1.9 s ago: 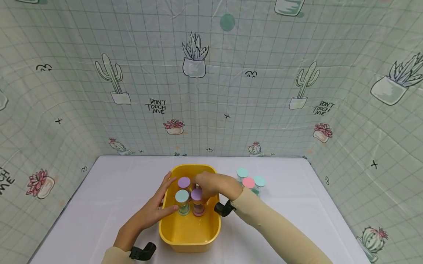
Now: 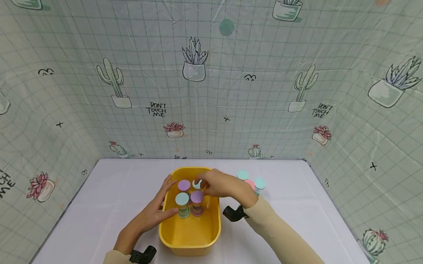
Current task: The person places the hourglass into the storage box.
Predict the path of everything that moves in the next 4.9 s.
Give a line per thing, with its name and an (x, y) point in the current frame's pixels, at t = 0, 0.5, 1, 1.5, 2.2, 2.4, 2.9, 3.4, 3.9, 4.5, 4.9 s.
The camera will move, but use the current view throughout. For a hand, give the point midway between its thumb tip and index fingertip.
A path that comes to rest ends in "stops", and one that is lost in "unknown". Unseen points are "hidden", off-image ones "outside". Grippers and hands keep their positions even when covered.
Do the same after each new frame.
right hand: (201, 189) (237, 178) (256, 182) (256, 183) (256, 187) stops

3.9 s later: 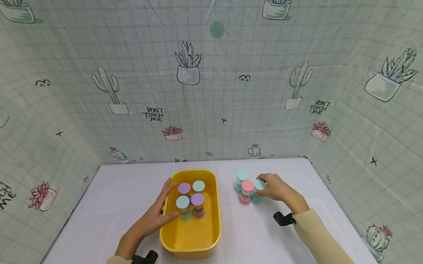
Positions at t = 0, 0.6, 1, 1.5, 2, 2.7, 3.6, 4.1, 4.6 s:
teal hourglass: (258, 191) (257, 190) (256, 189) (256, 192) (258, 190) (259, 169) (218, 174) (195, 193) (189, 207)
right hand: (257, 187) (257, 187) (256, 186) (257, 187) (257, 185) (259, 164) (219, 171) (196, 190) (190, 204)

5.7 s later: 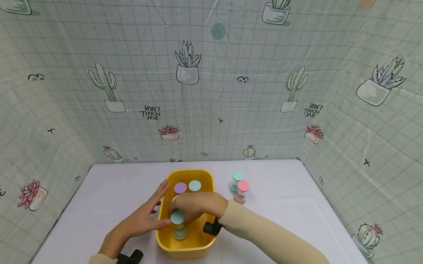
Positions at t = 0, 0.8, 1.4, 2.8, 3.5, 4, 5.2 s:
right hand: (179, 221) (182, 215) (178, 217) (243, 179) (243, 187) (243, 189) (240, 191)

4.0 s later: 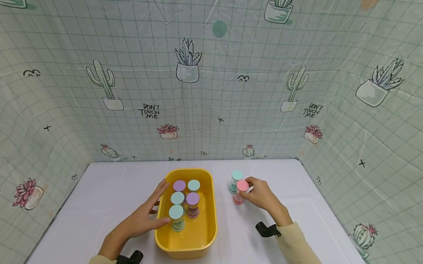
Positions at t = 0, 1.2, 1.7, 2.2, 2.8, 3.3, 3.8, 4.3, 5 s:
pink hourglass: (241, 192) (237, 196) (234, 181) (214, 181) (195, 201) (192, 212) (192, 217) stops
right hand: (243, 188) (239, 190) (236, 179) (217, 179) (197, 198) (193, 209) (193, 212) stops

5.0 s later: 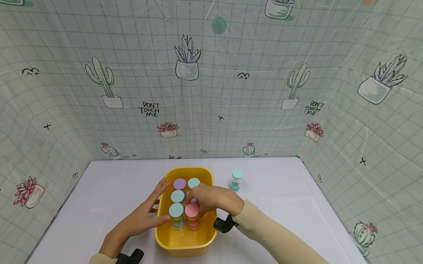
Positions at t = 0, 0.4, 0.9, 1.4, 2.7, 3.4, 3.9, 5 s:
right hand: (194, 212) (194, 213) (193, 212) (199, 185) (234, 174) stops

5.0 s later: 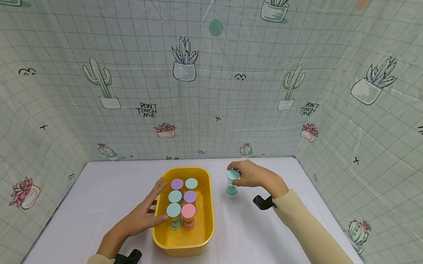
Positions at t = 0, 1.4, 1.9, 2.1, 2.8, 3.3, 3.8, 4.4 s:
teal hourglass: (232, 182) (197, 199) (184, 219) (182, 222) (181, 230) stops
right hand: (232, 177) (196, 196) (184, 215) (182, 219) (182, 227) stops

